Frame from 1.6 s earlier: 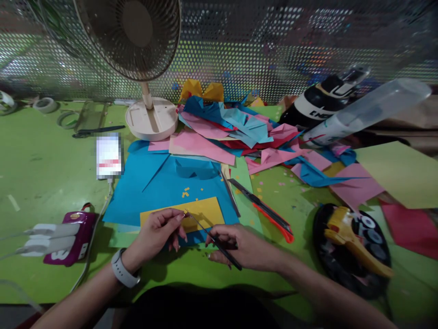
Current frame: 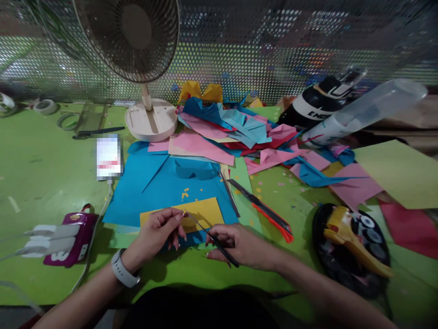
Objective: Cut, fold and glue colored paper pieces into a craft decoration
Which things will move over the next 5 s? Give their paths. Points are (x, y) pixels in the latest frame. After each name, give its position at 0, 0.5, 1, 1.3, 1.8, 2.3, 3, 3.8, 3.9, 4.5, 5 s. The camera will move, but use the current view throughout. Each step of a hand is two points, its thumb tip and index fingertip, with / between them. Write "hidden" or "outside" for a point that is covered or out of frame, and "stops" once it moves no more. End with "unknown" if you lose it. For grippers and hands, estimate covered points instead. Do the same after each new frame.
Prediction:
black-handled scissors: (214, 239) (215, 240) (216, 241) (214, 242) (213, 242) (213, 240) (236, 213) (270, 187) (271, 186) (277, 185) (270, 179)
tiny paper craft piece: (185, 214) (185, 212) (185, 212) (187, 214) (187, 215) (186, 215) (177, 207) (154, 189) (150, 182) hidden hidden
left hand: (186, 214)/(186, 219) (185, 213)/(187, 215) (186, 214)/(188, 215) (187, 216)/(188, 217) (186, 216)/(188, 216) (186, 216)/(188, 217) (176, 208)/(178, 209) (153, 195)/(156, 187) (148, 185)/(153, 178) (129, 151)/(130, 159) (131, 137)/(126, 133)
right hand: (206, 263)/(210, 249) (207, 261)/(210, 249) (208, 261)/(210, 249) (206, 264)/(209, 251) (207, 262)/(210, 251) (206, 261)/(210, 250) (224, 227)/(224, 209) (262, 190)/(266, 187) (265, 190)/(269, 186) (269, 186)/(273, 184) (270, 184)/(267, 183)

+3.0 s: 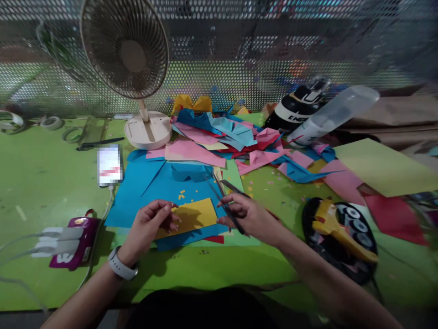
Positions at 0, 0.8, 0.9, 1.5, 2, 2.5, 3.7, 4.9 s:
black-handled scissors: (227, 208) (260, 186) (262, 185) (266, 183) (259, 178) (248, 177) (281, 197) (281, 197)
tiny paper craft piece: (174, 207) (153, 190) (149, 183) hidden hidden hidden (206, 203) (206, 204)
left hand: (173, 206)/(175, 209) (152, 195)/(154, 188) (147, 186)/(151, 181) (130, 159)/(131, 166) (131, 146)/(127, 143) (166, 177)/(171, 168) (201, 206)/(199, 201) (203, 209)/(202, 206)
right hand: (216, 222)/(218, 207) (254, 189)/(258, 186) (257, 189)/(261, 186) (260, 185)/(264, 183) (261, 184)/(258, 183) (242, 181)/(239, 180) (210, 207)/(208, 206) (210, 209)/(208, 209)

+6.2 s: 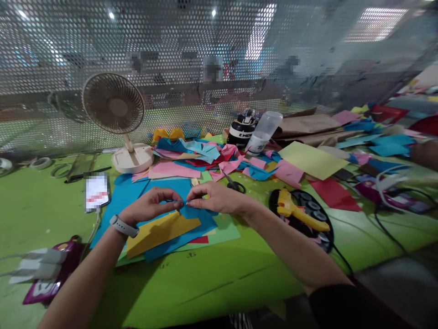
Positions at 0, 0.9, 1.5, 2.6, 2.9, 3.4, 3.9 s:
tiny paper craft piece: (185, 203) (185, 203) (185, 203) (187, 202) (185, 188) (185, 191) (181, 192)
left hand: (182, 205)/(182, 208) (183, 205)/(182, 207) (183, 206)/(183, 209) (182, 204)/(183, 208) (180, 190)/(178, 190) (183, 195)/(185, 198) (179, 194)/(181, 201)
right hand: (188, 206)/(187, 207) (189, 206)/(189, 208) (187, 207)/(189, 209) (190, 205)/(190, 208) (191, 192)/(189, 195) (189, 192)/(188, 196) (187, 195)/(185, 198)

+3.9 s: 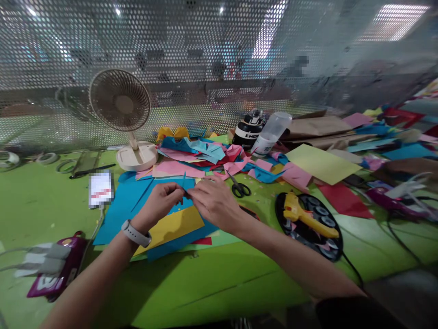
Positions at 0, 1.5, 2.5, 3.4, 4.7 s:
yellow hot glue gun: (306, 216) (306, 216) (306, 216) (301, 216) (188, 212)
tiny paper craft piece: (185, 192) (183, 194) (167, 177) (175, 183) (170, 201)
left hand: (184, 194)/(185, 201) (184, 201)/(182, 206) (168, 178)/(162, 178) (176, 185)/(175, 186) (168, 202)/(170, 206)
right hand: (192, 195)/(190, 198) (199, 191)/(198, 194) (278, 206)/(272, 205) (304, 220)/(307, 214) (200, 222)/(210, 229)

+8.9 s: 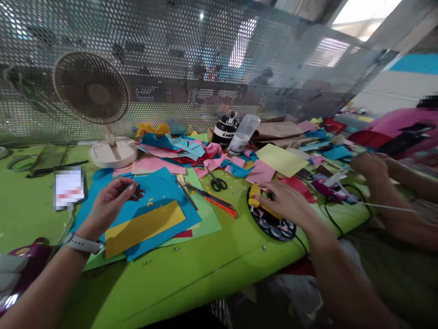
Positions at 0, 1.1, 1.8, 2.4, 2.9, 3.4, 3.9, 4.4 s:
metal tweezers: (188, 195) (197, 186) (197, 186) (203, 195) (199, 194) (195, 194) stops
tiny paper craft piece: (137, 186) (138, 187) (140, 188) (142, 189) (143, 190) (150, 197) stops
left hand: (138, 186)/(137, 187) (139, 188)/(138, 188) (141, 188)/(138, 189) (143, 190)/(141, 190) (143, 190)/(142, 192) (151, 198)/(149, 199) stops
right hand: (255, 197)/(255, 191) (202, 184)/(190, 181) (189, 189)/(187, 187) (186, 199)/(193, 205) (181, 197)/(185, 198) (178, 195)/(183, 197) stops

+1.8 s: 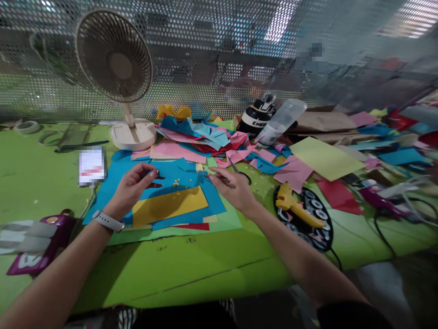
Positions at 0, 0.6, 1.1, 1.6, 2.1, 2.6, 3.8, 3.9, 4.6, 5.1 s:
metal tweezers: (220, 176) (227, 186) (222, 185) (217, 184) (216, 185) stops
tiny paper craft piece: (157, 172) (160, 173) (160, 174) (167, 182) stops
left hand: (159, 172)/(156, 173) (161, 174)/(158, 174) (161, 175)/(159, 176) (168, 183)/(165, 184) stops
right hand: (210, 178)/(207, 175) (205, 188)/(212, 195) (199, 185)/(203, 187) (197, 183)/(201, 185) (196, 185)/(200, 185) (195, 185)/(201, 185) (194, 191)/(198, 187) (194, 190)/(199, 187) (196, 189)/(202, 188) (197, 187)/(203, 185)

